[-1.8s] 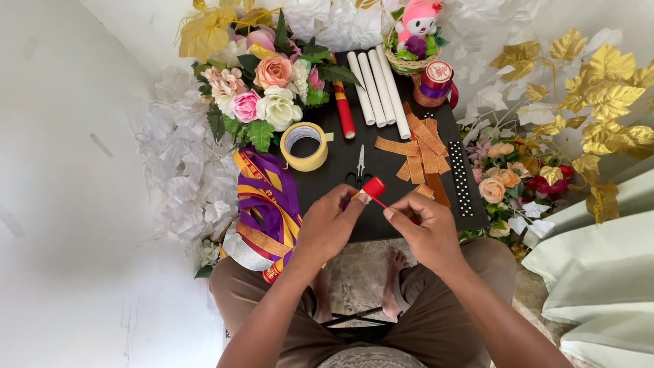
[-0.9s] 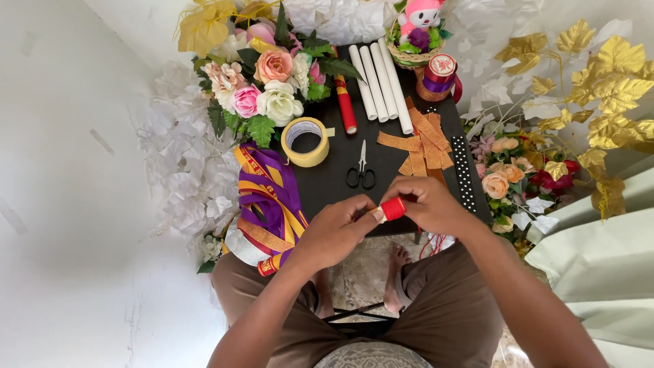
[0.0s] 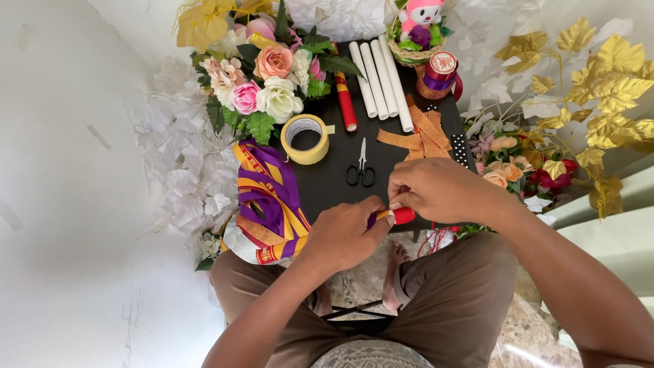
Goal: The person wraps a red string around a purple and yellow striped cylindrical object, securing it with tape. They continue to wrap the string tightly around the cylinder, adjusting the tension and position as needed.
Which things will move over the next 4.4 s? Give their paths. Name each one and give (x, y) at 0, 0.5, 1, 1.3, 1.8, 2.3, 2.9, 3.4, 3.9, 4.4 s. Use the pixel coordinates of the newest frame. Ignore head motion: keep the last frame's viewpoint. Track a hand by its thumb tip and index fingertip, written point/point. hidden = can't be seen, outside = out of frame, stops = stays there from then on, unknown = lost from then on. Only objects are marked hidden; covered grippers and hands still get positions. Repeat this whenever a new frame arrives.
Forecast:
purple and yellow striped cylinder: (335, 236) (333, 232) (332, 230) (335, 230) (337, 232) (339, 233) (350, 231) (349, 239) (343, 243) (333, 240)
red string: (401, 215) (398, 209) (393, 204) (392, 205) (391, 205) (391, 206) (390, 206) (397, 216) (404, 231) (399, 221)
left hand: (388, 218)/(385, 211) (385, 212)/(382, 207) (380, 205)/(379, 208) (379, 204)/(381, 211) (379, 204)/(384, 214) (380, 204)/(384, 217) (379, 203)/(382, 216) (384, 217)/(385, 228) (394, 235)/(393, 242) (386, 226)/(382, 206)
right hand: (394, 199)/(404, 204) (399, 205)/(408, 208) (395, 218)/(400, 216) (392, 218)/(396, 217) (389, 216)/(394, 217) (391, 216)/(394, 217) (390, 218)/(392, 219) (398, 208)/(394, 211) (392, 214)/(397, 217) (396, 208)/(399, 216)

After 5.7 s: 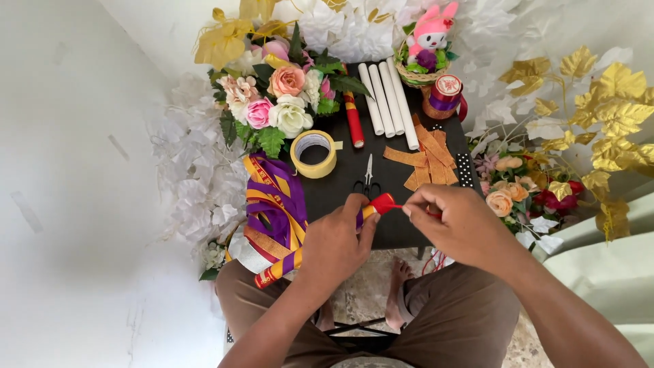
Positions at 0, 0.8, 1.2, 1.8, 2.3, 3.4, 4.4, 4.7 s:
purple and yellow striped cylinder: (324, 241) (323, 237) (326, 238) (341, 246) (335, 246) (355, 167) (418, 123) (381, 136)
red string: (394, 206) (389, 216) (389, 225) (390, 225) (394, 222) (398, 224) (358, 205) (405, 218)
left hand: (372, 218)/(366, 206) (370, 213)/(361, 201) (372, 215)/(364, 203) (378, 217)/(377, 214) (385, 233)/(379, 223) (400, 228)/(374, 210) (307, 228)/(302, 217) (387, 223)/(372, 193)
right hand: (409, 208)/(409, 225) (405, 230)/(410, 232) (403, 241)/(407, 245) (396, 232)/(398, 231) (407, 221)/(405, 198) (405, 211)/(387, 223) (447, 181)/(423, 196) (426, 190)/(400, 205)

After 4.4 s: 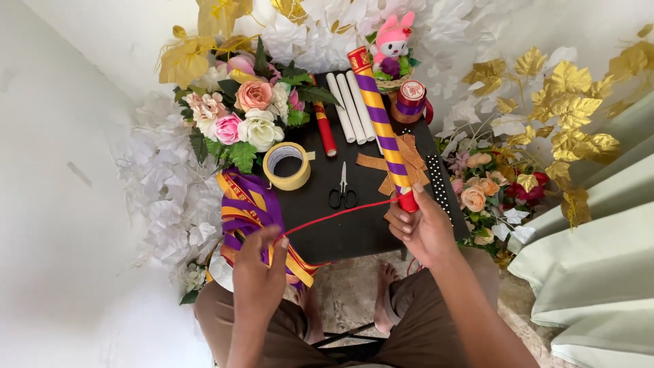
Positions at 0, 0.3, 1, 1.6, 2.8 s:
purple and yellow striped cylinder: (384, 130) (350, 145) (331, 156) (346, 152) (314, 173)
red string: (332, 215) (379, 224) (372, 219) (364, 223) (358, 238)
left hand: (283, 242)/(278, 231) (361, 231)/(345, 202) (375, 226)/(367, 213) (354, 225)/(362, 239) (347, 230)/(338, 237)
right hand: (416, 184)/(395, 201) (397, 195)/(374, 211) (382, 204)/(366, 221) (391, 204)/(368, 213) (371, 212)/(347, 241)

